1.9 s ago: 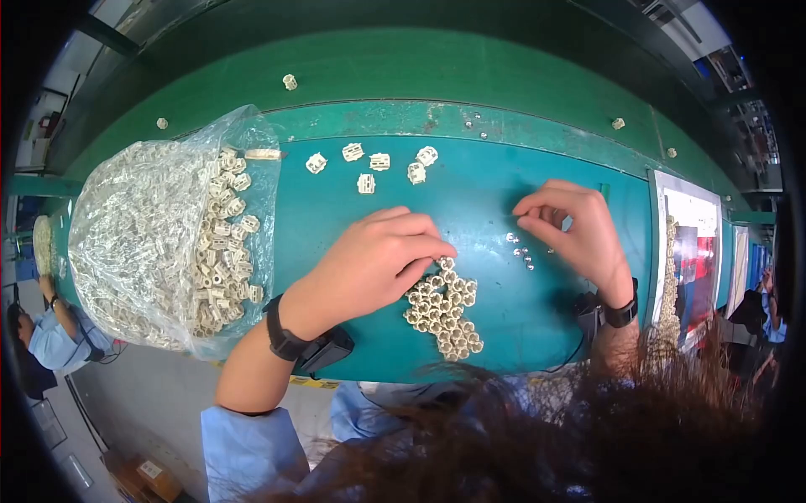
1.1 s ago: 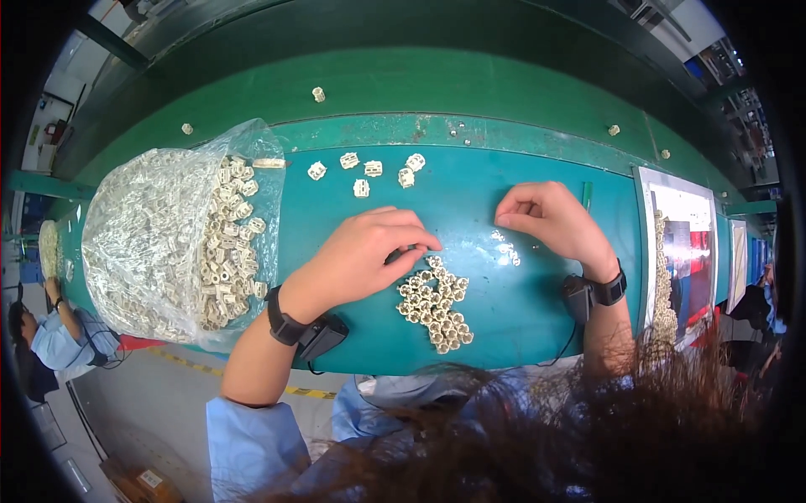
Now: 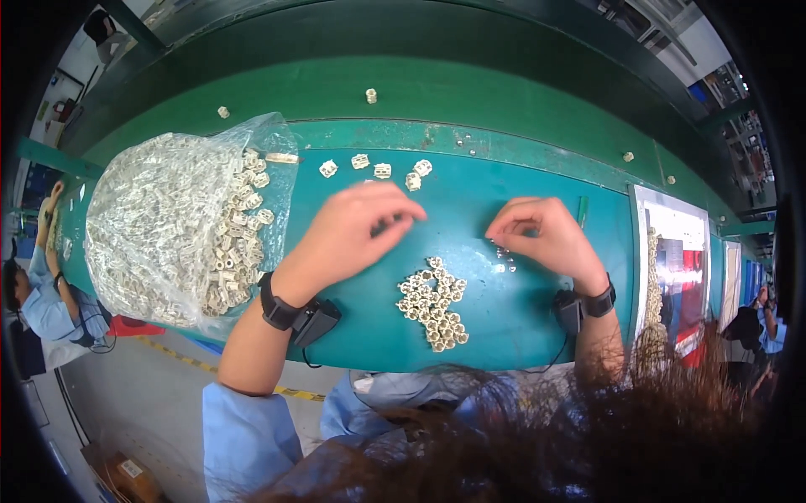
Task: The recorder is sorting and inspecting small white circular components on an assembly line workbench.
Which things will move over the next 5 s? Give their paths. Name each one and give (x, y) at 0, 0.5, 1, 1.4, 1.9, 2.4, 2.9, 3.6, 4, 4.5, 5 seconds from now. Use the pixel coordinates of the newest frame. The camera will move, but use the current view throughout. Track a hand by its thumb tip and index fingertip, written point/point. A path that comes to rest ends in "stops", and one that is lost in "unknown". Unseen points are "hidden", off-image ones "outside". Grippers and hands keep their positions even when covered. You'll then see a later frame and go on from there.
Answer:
white plastic socket: (370, 190) (372, 190) (397, 223) (428, 243) (430, 248) (430, 248) (424, 253) hidden hidden hidden hidden
white plastic socket: (329, 169) (329, 169) (329, 169) (329, 169) (329, 169) (329, 169) (329, 169) (329, 169) (326, 181) (369, 186) (410, 220)
small metal contact: hidden hidden (462, 251) (447, 244) (435, 248) hidden hidden hidden hidden hidden hidden
left hand: (403, 233)/(417, 225) (372, 205)/(373, 181) (401, 235)/(406, 219) (426, 256)/(426, 236) (432, 260)/(428, 242) (433, 259)/(428, 240) (411, 269)/(432, 253) (334, 179)/(332, 161) (341, 193)/(337, 177) (375, 198)/(376, 183) (409, 232)/(410, 217)
right hand: (496, 239)/(489, 235) (466, 255)/(458, 242) (466, 257)/(463, 245) (455, 250)/(452, 238) (443, 253)/(437, 239) (442, 253)/(438, 239) (515, 265)/(507, 253) (507, 274)/(504, 267) (496, 272)/(500, 261) (513, 248)/(513, 246) (522, 294)/(515, 282)

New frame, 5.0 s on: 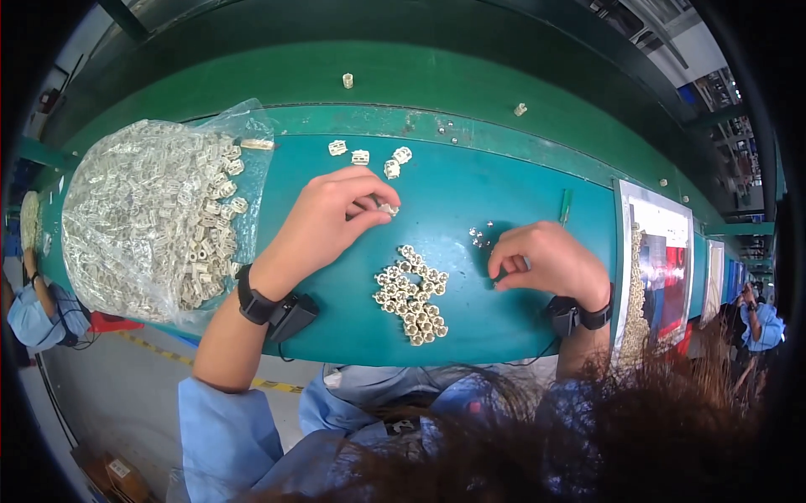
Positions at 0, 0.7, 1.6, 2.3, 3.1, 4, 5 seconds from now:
white plastic socket: (388, 209) (412, 232) (418, 251) stops
white plastic socket: (338, 147) (338, 147) (338, 147) (338, 147) (338, 147) (346, 179) (390, 222)
small metal contact: hidden (453, 253) (424, 253) (424, 252) hidden hidden hidden
left hand: (386, 221)/(388, 206) (409, 244)/(412, 229) (415, 262)/(417, 244) (414, 263)/(416, 245) (397, 260)/(421, 251) (351, 194)/(353, 175) (398, 239)/(402, 223)
right hand: (502, 287)/(495, 274) (464, 256)/(462, 242) (432, 260)/(429, 246) (429, 259)/(428, 244) (488, 266)/(481, 255) (444, 258)/(444, 246) (462, 250)/(459, 234)

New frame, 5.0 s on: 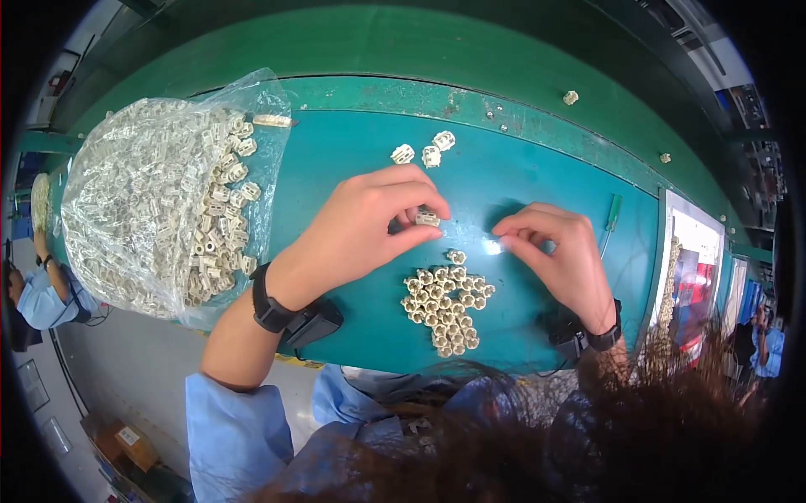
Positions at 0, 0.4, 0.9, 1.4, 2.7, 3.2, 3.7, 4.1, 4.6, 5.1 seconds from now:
white plastic socket: (427, 219) (442, 222) (449, 228) (450, 230) (455, 243) (455, 245) (451, 261) (451, 261) (451, 261) hidden
white plastic socket: (403, 153) (403, 153) (403, 153) (403, 153) (403, 153) (403, 153) (403, 162) (416, 218) (446, 233) (446, 237)
small metal contact: hidden (486, 243) (486, 238) (486, 233) (460, 243) hidden hidden hidden hidden hidden
small metal contact: hidden hidden hidden hidden hidden hidden hidden hidden (471, 239) (451, 236)
left hand: (433, 235)/(439, 218) (439, 237)/(449, 221) (444, 242)/(456, 224) (447, 243)/(458, 225) (443, 253)/(453, 233) (435, 258)/(450, 239) (394, 176)/(401, 152) (416, 223)/(431, 217) (438, 245)/(466, 210) (448, 250)/(473, 204)
right hand: (501, 250)/(499, 233) (498, 250)/(496, 239) (492, 245)/(492, 238) (498, 242)/(497, 228) (468, 251)/(465, 236) (504, 242)/(500, 225) (493, 256)/(491, 242) (492, 253)/(491, 236) (478, 247)/(480, 237) (460, 245)/(463, 233)

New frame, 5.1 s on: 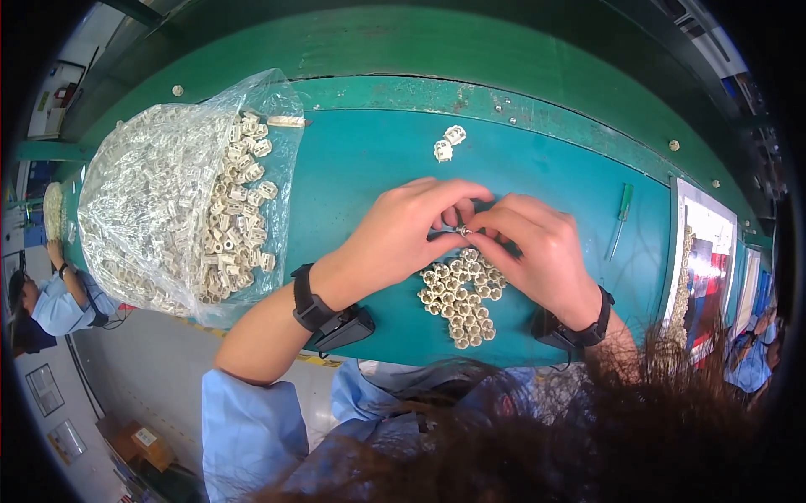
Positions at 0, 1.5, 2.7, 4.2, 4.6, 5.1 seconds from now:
white plastic socket: (461, 230) (465, 248) (465, 248) (465, 248) (465, 248) hidden
white plastic socket: (443, 151) (443, 151) (465, 197) (479, 215) (480, 222) (480, 228)
left hand: (464, 244)/(487, 198) (441, 249)/(483, 222) (457, 206)/(465, 192) (471, 223)/(477, 210) (472, 235)/(480, 217) (469, 242)/(479, 224)
right hand: (475, 238)/(478, 226) (533, 233)/(536, 220) (524, 215)/(533, 206) (512, 231)/(508, 214) (505, 238)/(501, 224) (510, 235)/(506, 219)

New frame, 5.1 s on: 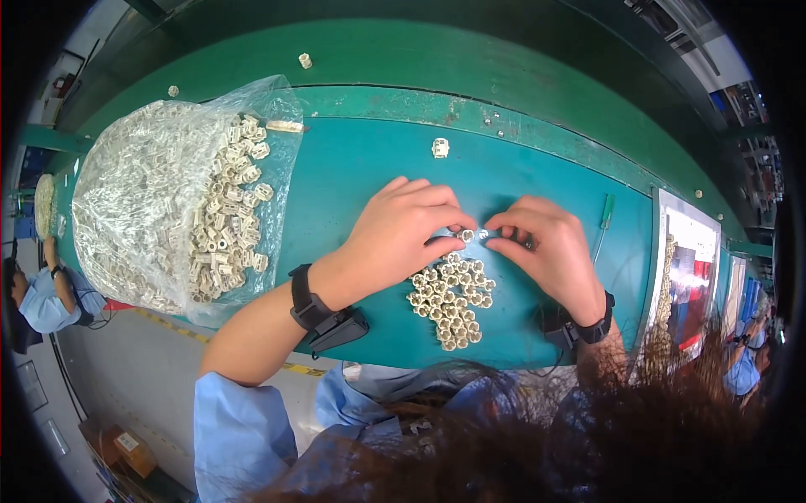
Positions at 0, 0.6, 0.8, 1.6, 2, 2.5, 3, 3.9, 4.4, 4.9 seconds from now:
white plastic socket: (466, 235) (465, 235) (466, 236) (461, 238) (463, 239) (457, 250) hidden hidden hidden hidden
white plastic socket: (441, 148) (441, 148) (441, 148) (441, 148) (441, 148) (441, 148) (437, 147) (436, 210) (442, 211) (449, 213)
small metal contact: (484, 234) (479, 239) (478, 241) (466, 239) (466, 239) hidden hidden hidden hidden hidden
left hand: (456, 248)/(465, 231) (454, 249)/(464, 230) (454, 249)/(463, 231) (455, 248)/(455, 233) (454, 249)/(456, 235) (437, 231)/(466, 220) (423, 165)/(435, 140) (443, 226)/(454, 208) (441, 231)/(457, 206) (446, 234)/(462, 207)
right hand: (495, 242)/(492, 226) (489, 246)/(491, 232) (485, 245)/(485, 232) (472, 247)/(475, 231) (472, 249)/(475, 233) (504, 223)/(513, 202) (506, 207)/(507, 195) (496, 203)/(498, 198) (499, 197)/(511, 187) (497, 222)/(488, 209)

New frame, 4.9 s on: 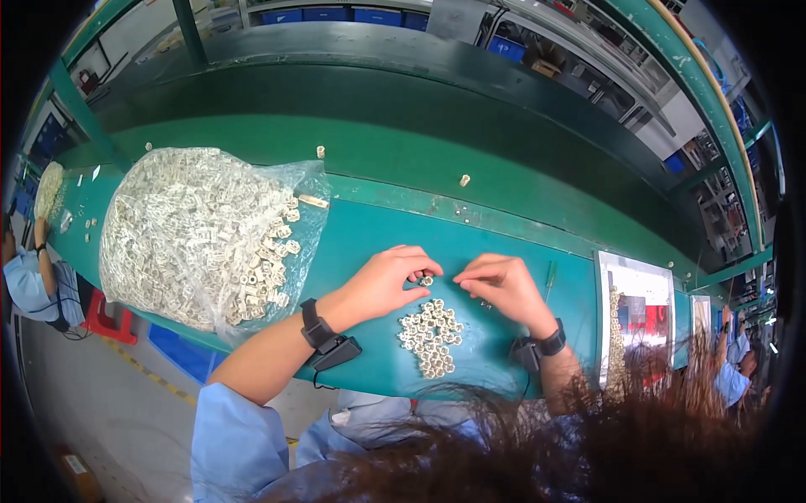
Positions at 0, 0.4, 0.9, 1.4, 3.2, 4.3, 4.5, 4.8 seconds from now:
white plastic socket: (427, 279) (425, 283) (424, 283) (431, 294) (434, 294) hidden hidden hidden
left hand: (424, 297)/(437, 277) (422, 300)/(435, 282) (421, 300)/(434, 282) (428, 306)/(437, 290) (431, 304)/(434, 290) (411, 280)/(431, 270) (413, 278)/(431, 270) (419, 275)/(433, 269)
right hand: (463, 288)/(456, 278) (461, 300)/(453, 289) (472, 298)/(466, 285) (465, 307)/(466, 295) unknown

